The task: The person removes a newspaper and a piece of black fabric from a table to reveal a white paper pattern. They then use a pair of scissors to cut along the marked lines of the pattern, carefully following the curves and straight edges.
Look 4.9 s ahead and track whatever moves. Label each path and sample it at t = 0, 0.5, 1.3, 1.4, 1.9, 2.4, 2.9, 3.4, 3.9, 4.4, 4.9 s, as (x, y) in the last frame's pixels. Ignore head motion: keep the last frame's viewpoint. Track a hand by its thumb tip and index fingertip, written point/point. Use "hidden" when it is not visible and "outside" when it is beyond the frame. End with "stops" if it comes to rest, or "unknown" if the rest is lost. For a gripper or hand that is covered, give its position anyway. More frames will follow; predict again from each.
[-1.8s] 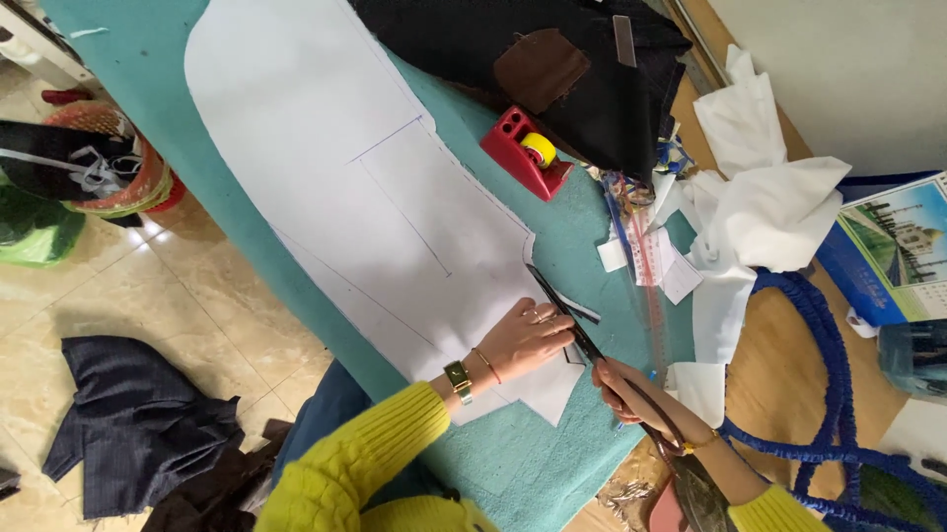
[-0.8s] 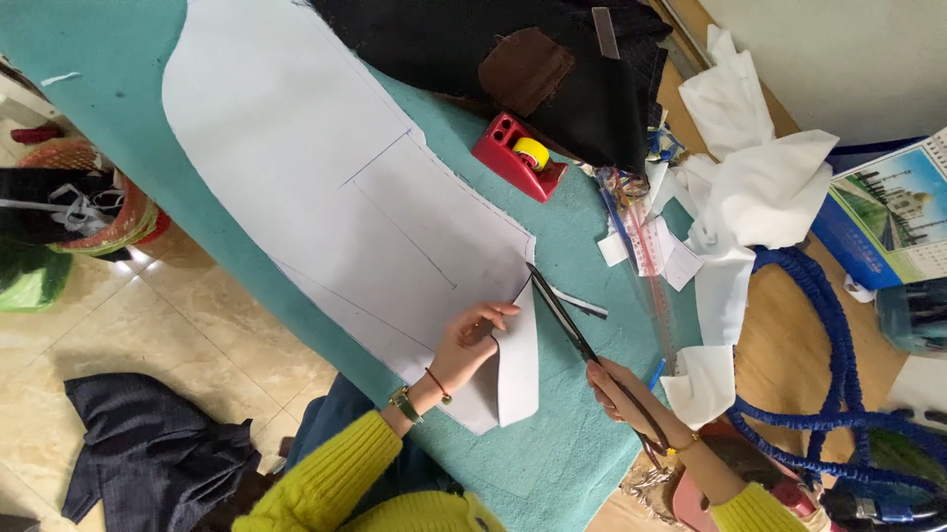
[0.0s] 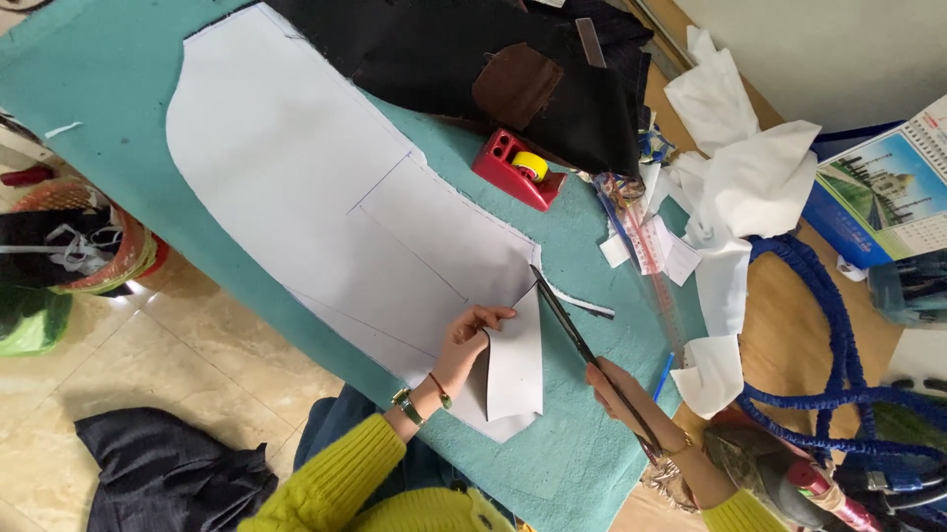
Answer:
large black tailor's scissors: (593, 362) (580, 365) (559, 366) (557, 366) (545, 363) (536, 357) (526, 349) (521, 347) (520, 340) (514, 328) (510, 330)
white pattern piece: (355, 219) (349, 218) (349, 210) (348, 207) (347, 201) (345, 196) (343, 192) (342, 191) (345, 200) stops
left hand: (488, 337)/(495, 332) (472, 325)/(478, 318) (465, 316)/(467, 309) (461, 313)/(464, 305) (457, 304)/(459, 300) (453, 294)/(452, 295) (451, 293)/(451, 291) (450, 291)/(451, 291) (500, 259)/(521, 247) stops
right hand: (587, 371)/(595, 389) (579, 371)/(584, 394) (560, 374)/(560, 404) (558, 375)/(555, 404) (547, 374)/(534, 395) (535, 365)/(527, 395) (526, 355)/(509, 382) (521, 351)/(509, 384) (520, 346)/(501, 378) (512, 335)/(492, 367) (510, 336)/(488, 368)

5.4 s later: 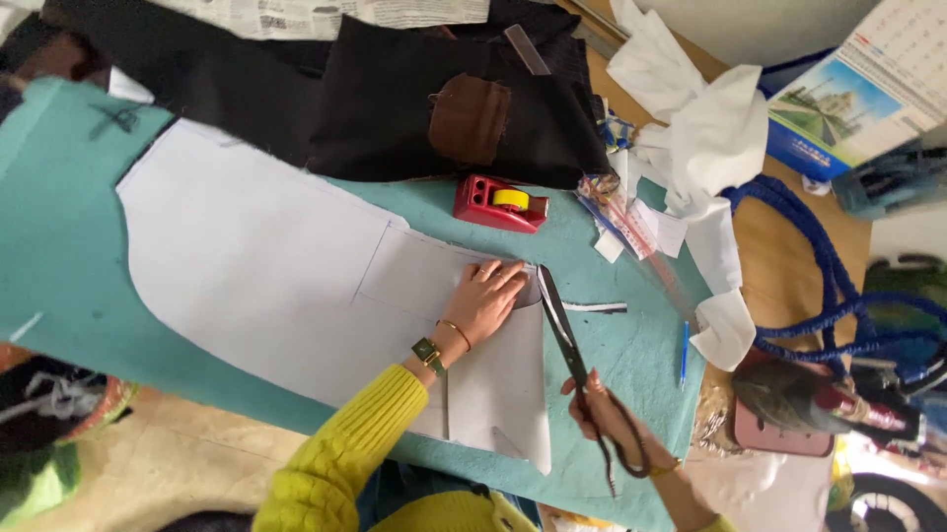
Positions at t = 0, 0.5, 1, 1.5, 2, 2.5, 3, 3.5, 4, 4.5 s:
large black tailor's scissors: (579, 369) (623, 317) (610, 291) (607, 290) (600, 287) (573, 281) (553, 279) (543, 281) (522, 274) (517, 276)
white pattern piece: (343, 290) (351, 308) stops
left hand: (515, 299)/(525, 280) (537, 345)/(523, 306) (537, 347)/(528, 305) (538, 347)/(527, 306) (538, 344)/(528, 301) (538, 344)/(529, 302) (539, 346)/(529, 307) stops
right hand: (593, 374)/(562, 395) (633, 325)/(617, 333) (614, 307)/(593, 290) (612, 307)/(603, 299) (601, 301)/(602, 301) (577, 296)/(573, 290) (552, 296)/(553, 297) (546, 287)/(566, 300) (523, 286)/(541, 293) (518, 287)/(535, 298)

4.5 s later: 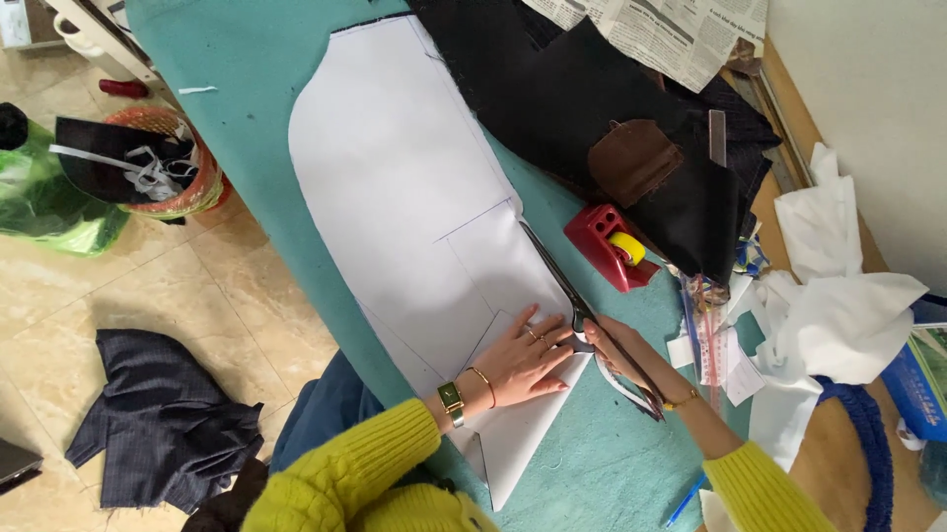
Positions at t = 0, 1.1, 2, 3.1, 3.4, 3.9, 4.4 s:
large black tailor's scissors: (584, 312) (570, 299) (569, 296) (649, 381) (634, 453) (558, 451) (433, 389)
white pattern piece: (432, 244) (430, 245) (431, 244) (431, 249) (426, 247) (414, 223) (408, 205)
left hand: (566, 387)/(573, 348) (569, 390)/(573, 349) (570, 390)/(572, 351) (590, 401)/(595, 345) (561, 395)/(588, 361) (487, 337)/(504, 303) (430, 298)/(444, 266)
right hand: (580, 321)/(586, 342) (573, 306)/(575, 330) (567, 300)/(573, 327) (648, 400)/(624, 409) (636, 474)/(604, 477) (555, 461)/(525, 464) (425, 399)/(404, 397)

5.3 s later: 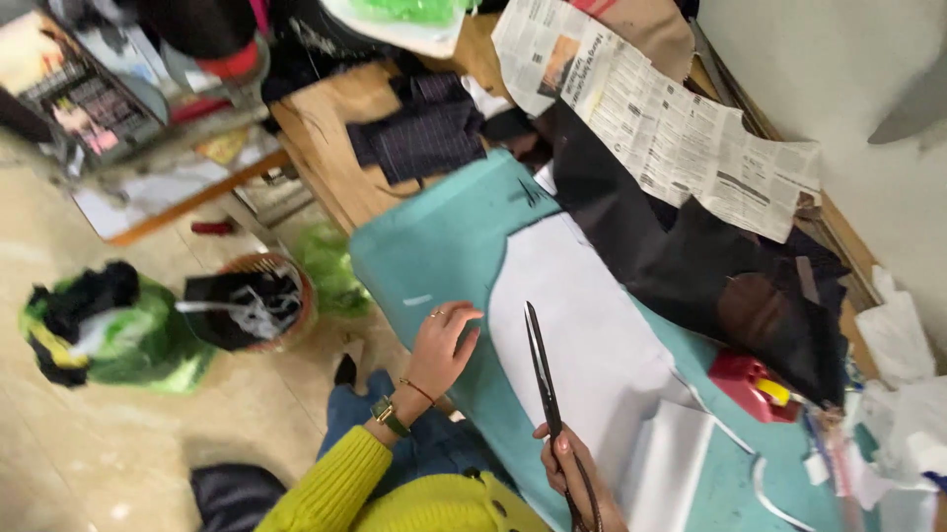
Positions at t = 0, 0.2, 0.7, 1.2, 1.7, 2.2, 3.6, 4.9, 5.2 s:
large black tailor's scissors: (553, 418) (490, 360) (486, 355) (496, 340) (459, 320) (429, 291) (437, 268) (445, 272) (443, 274)
white pattern piece: (595, 362) (595, 362) (595, 362) (595, 362) (595, 362) (595, 362) (595, 362) (595, 362) (580, 345)
black fabric with brown patch: (688, 266) (688, 266) (688, 266) (680, 257) (681, 242) (672, 242) (676, 217) stops
left hand: (474, 328)/(480, 319) (428, 280)/(433, 269) (506, 242)/(527, 228) (572, 205)/(593, 194) (558, 213)/(576, 202) (575, 194)/(577, 201) (540, 202)/(555, 204) (522, 214)/(529, 210) (516, 229)/(526, 213)
right hand: (558, 430)/(532, 437) (493, 371)/(469, 381) (481, 361)/(458, 360) (503, 362)/(467, 352) (463, 330)/(430, 325) (435, 297)/(405, 289) (441, 274)/(415, 261) (447, 273)/(415, 270) (443, 274)/(412, 270)

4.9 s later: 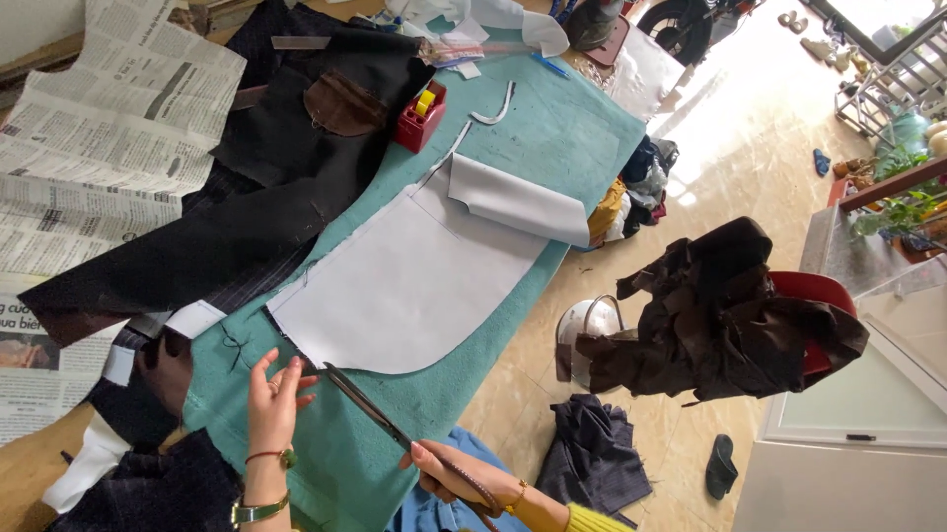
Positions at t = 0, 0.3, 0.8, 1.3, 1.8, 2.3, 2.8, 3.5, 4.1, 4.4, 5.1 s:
large black tailor's scissors: (402, 440) (404, 442) (405, 451) (377, 441) (377, 436) (376, 433) (357, 416) (342, 402) (335, 395) (332, 385) (329, 381)
left hand: (294, 362)/(277, 350) (311, 363)/(283, 353) (315, 366)/(291, 356) (310, 365)/(289, 359) (312, 366)/(289, 359) (311, 367)/(290, 360) (310, 368)/(289, 360) stops
right hand: (412, 442)/(401, 472) (413, 446)/(402, 475) (413, 445)/(393, 473) (385, 440)/(369, 470) (381, 440)/(392, 470) (379, 439)/(397, 465) (361, 422)/(376, 452) (342, 406)/(358, 437) (337, 399)/(352, 431) (331, 385)/(342, 419) (327, 381)/(342, 415)

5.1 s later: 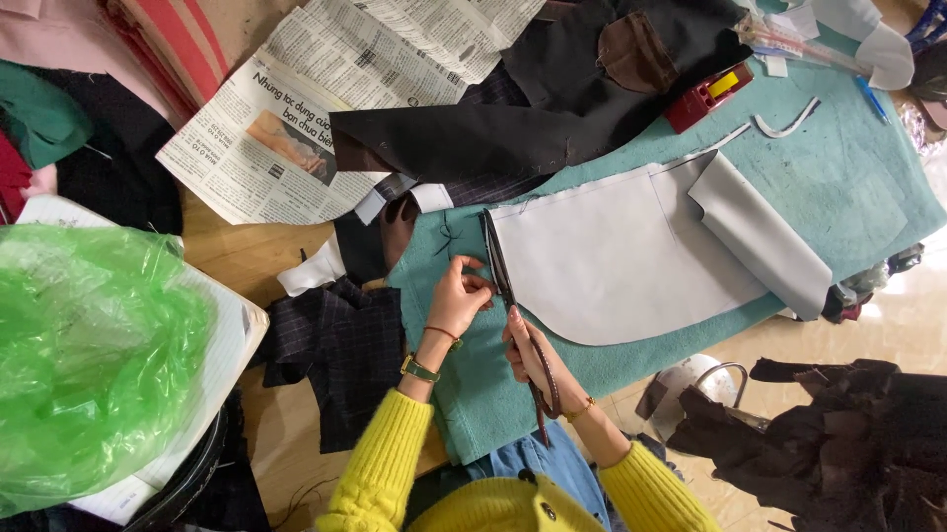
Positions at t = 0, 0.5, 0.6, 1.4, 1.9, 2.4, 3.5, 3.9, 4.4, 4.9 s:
large black tailor's scissors: (511, 307) (514, 312) (519, 324) (709, 416) (850, 389) (844, 371) (765, 244) (751, 263) (763, 245) (735, 234)
white pattern piece: (638, 254) (639, 251) (639, 251) (639, 251) (639, 251) (638, 256) (612, 257) (586, 262) stops
left hand: (487, 292)/(478, 268) (489, 290)/(478, 268) (489, 289)/(478, 269) (613, 289)/(613, 272) (772, 220)/(798, 211) (757, 221)/(774, 220) (705, 206)/(690, 201) (690, 208)/(653, 186) (657, 215)/(645, 193) (656, 217)/(646, 191)
right hand: (514, 308)/(504, 342) (517, 311)/(509, 346) (524, 326)/(515, 360) (713, 420)/(693, 440) (858, 398)/(818, 407) (853, 388)/(816, 387) (766, 257)/(735, 247) (768, 278)/(731, 271) (779, 250)/(750, 271) (745, 235)/(749, 266)

